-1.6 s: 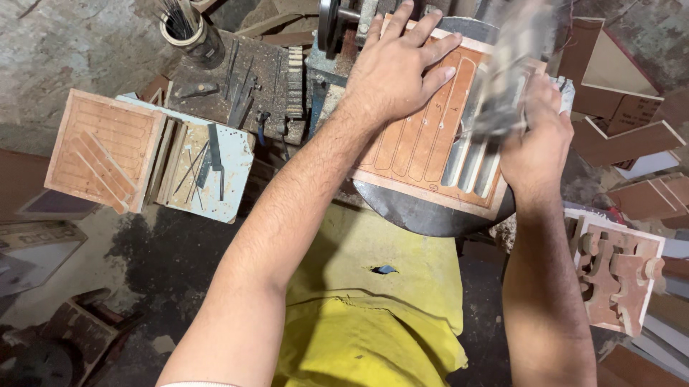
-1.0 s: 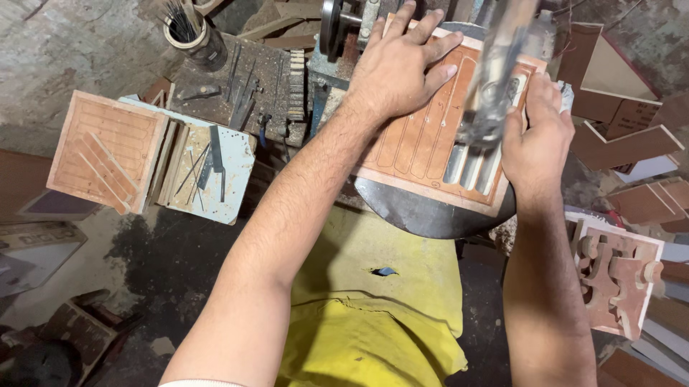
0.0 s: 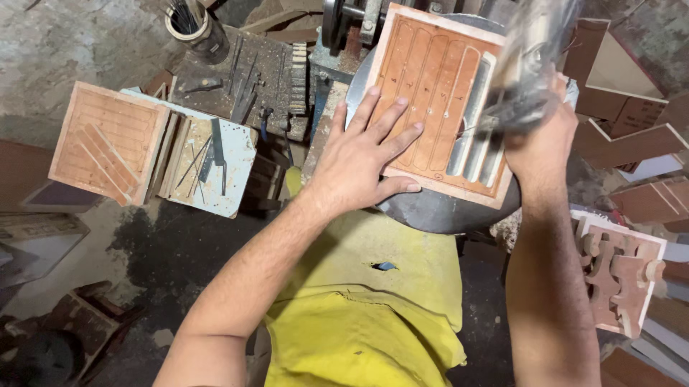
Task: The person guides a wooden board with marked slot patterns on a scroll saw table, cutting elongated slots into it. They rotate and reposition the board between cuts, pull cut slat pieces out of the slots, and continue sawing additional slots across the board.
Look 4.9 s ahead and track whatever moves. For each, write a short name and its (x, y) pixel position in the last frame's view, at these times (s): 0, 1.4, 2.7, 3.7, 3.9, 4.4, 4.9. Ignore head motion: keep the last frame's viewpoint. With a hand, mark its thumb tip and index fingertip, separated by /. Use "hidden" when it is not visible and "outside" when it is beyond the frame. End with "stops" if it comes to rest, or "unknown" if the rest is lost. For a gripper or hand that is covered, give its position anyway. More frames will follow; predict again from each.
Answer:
square wooden board with slot pattern: (452, 108) (452, 94) (457, 78) (447, 77) (447, 74) (441, 74) (411, 86)
left hand: (413, 189)/(415, 128) (418, 174)/(419, 105) (423, 159)/(424, 89) (422, 155)/(421, 89) (422, 156)/(418, 89) (410, 162)/(416, 99) (414, 145)/(431, 110)
right hand: (518, 108)/(532, 75) (517, 99)/(531, 71) (531, 72)/(548, 38) (468, 159)/(506, 131) (469, 154)/(507, 125) (476, 149)/(504, 113) (487, 136)/(497, 99)

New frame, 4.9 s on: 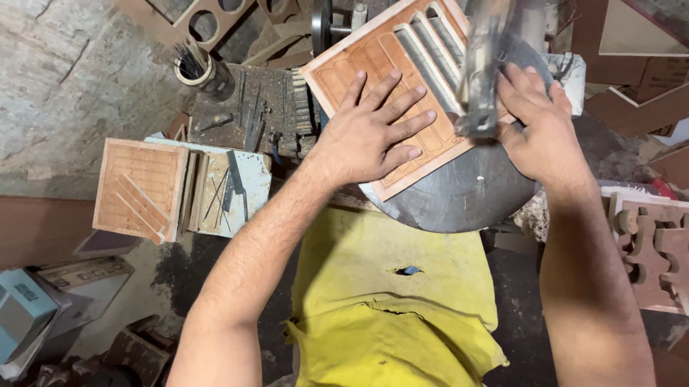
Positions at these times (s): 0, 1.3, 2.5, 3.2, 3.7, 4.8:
square wooden board with slot pattern: (407, 95) (390, 118) (388, 120) (390, 135) (387, 155) (417, 178)
left hand: (418, 153)/(431, 115) (434, 163)/(425, 123) (433, 105)/(444, 62) (421, 116)/(416, 69) (405, 137)/(390, 85) (409, 170)/(386, 117)
right hand: (494, 131)/(498, 92) (481, 115)/(486, 82) (468, 113)/(485, 78) (454, 161)/(463, 127) (459, 155)/(460, 128) (480, 131)/(474, 114)

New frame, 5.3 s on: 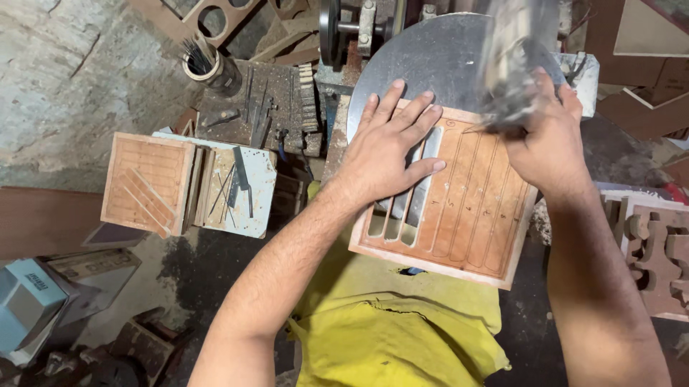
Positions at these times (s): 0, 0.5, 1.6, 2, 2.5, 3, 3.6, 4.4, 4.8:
square wooden board with slot pattern: (447, 190) (453, 193) (456, 186) (456, 186) (456, 183) (457, 181) (459, 179) (464, 175) (463, 174)
left hand: (441, 167)/(436, 109) (444, 167)/(434, 109) (449, 161)/(444, 104) (450, 160)/(441, 106) (450, 158)/(444, 103) (451, 155)/(442, 101) (453, 152)/(443, 96) (454, 149)/(447, 94) (456, 146)/(447, 92)
right hand: (509, 127)/(499, 110) (506, 123)/(493, 110) (522, 158)/(551, 120) (518, 155)/(547, 119) (521, 153)/(548, 114) (522, 150)/(548, 111) (523, 145)/(541, 121) (528, 142)/(545, 112) (524, 138)/(553, 101)

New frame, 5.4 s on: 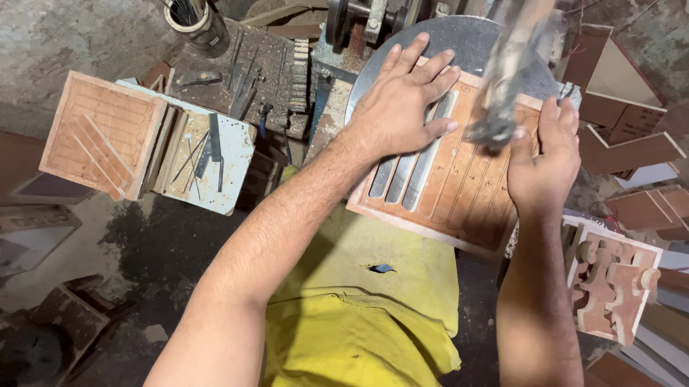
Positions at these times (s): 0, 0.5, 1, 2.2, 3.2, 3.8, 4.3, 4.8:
square wooden board with slot pattern: (453, 158) (452, 156) (452, 157) (443, 161) (430, 178) (424, 189) (421, 193) (427, 186)
narrow wooden slat: hidden hidden hidden hidden (417, 179) (417, 179) (417, 179) (389, 158)
left hand: (451, 128)/(452, 70) (451, 124)/(452, 68) (450, 125)/(452, 70) (441, 135)/(448, 84) (425, 149)/(432, 100) (419, 160)/(422, 113) (413, 161)/(420, 115) (368, 136)/(366, 124)
right hand: (517, 135)/(547, 104) (523, 127)/(549, 97) (522, 123)/(553, 94) (508, 141)/(536, 113) (502, 154)/(497, 142) (484, 186)/(491, 174) (469, 236)/(446, 230) (475, 237)/(455, 224)

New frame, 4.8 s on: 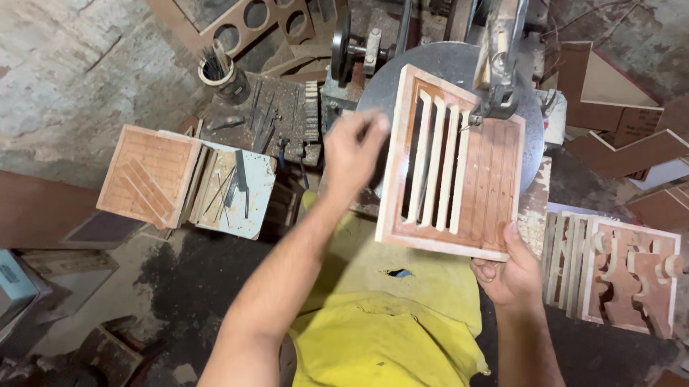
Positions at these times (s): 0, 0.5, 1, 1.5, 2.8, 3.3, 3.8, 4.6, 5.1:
square wooden board with slot pattern: (454, 167) (463, 165) (461, 167) (435, 173) (445, 172) (441, 167) (441, 167) (447, 166) (454, 163)
narrow wooden slat: (409, 147) (372, 119) (139, 180) (147, 175) stops
scroll saw upper arm with blade clamp: (500, 59) (500, 59) (500, 59) (500, 59) (501, 43) (501, 25) (509, 30) outside outside
left hand: (385, 119)/(382, 109) (372, 160)/(373, 141) (162, 173)/(155, 169) (203, 152)/(188, 140) (456, 128)/(449, 100) (471, 129)/(462, 123) (464, 130)/(456, 120) (368, 178)/(349, 161) (376, 199)/(385, 209)
right hand: (515, 222)/(490, 211) (529, 230)/(506, 228) (525, 221)/(497, 225) (494, 223)/(505, 225) (546, 0)/(542, 2) (505, 125)/(494, 119) (470, 65)/(513, 39) outside/(644, 11) (522, 179)/(551, 161)

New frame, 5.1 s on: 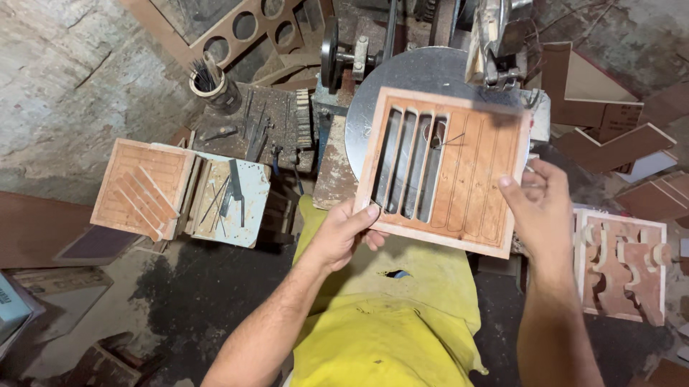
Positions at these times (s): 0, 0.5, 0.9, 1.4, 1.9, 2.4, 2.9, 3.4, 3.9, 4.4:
square wooden board with slot pattern: (444, 172) (456, 140) (449, 136) (454, 135) (431, 148) (424, 149) (424, 149) (424, 149) (428, 143) (434, 142)
scroll saw upper arm with blade clamp: (497, 43) (497, 43) (497, 43) (497, 43) (497, 43) (516, 17) (507, 28) (506, 31) (495, 36) (489, 54)
left hand: (373, 208)/(382, 216) (361, 179)/(372, 187) (358, 177)/(368, 183) (359, 176)/(369, 182) (364, 183)/(371, 190) (444, 159)/(420, 117) (461, 136)/(456, 86) (470, 125)/(456, 107) (449, 131)/(454, 84) (429, 125)/(437, 93)
right hand: (506, 183)/(532, 166) (565, 151)/(481, 111) (525, 157)/(495, 107) (529, 162)/(496, 103) (494, 155)/(519, 136) (545, 4)/(534, 6) (488, 134)/(496, 127) (486, 151)/(489, 129) (524, 39)/(532, 44) (614, 31)/(580, 54)

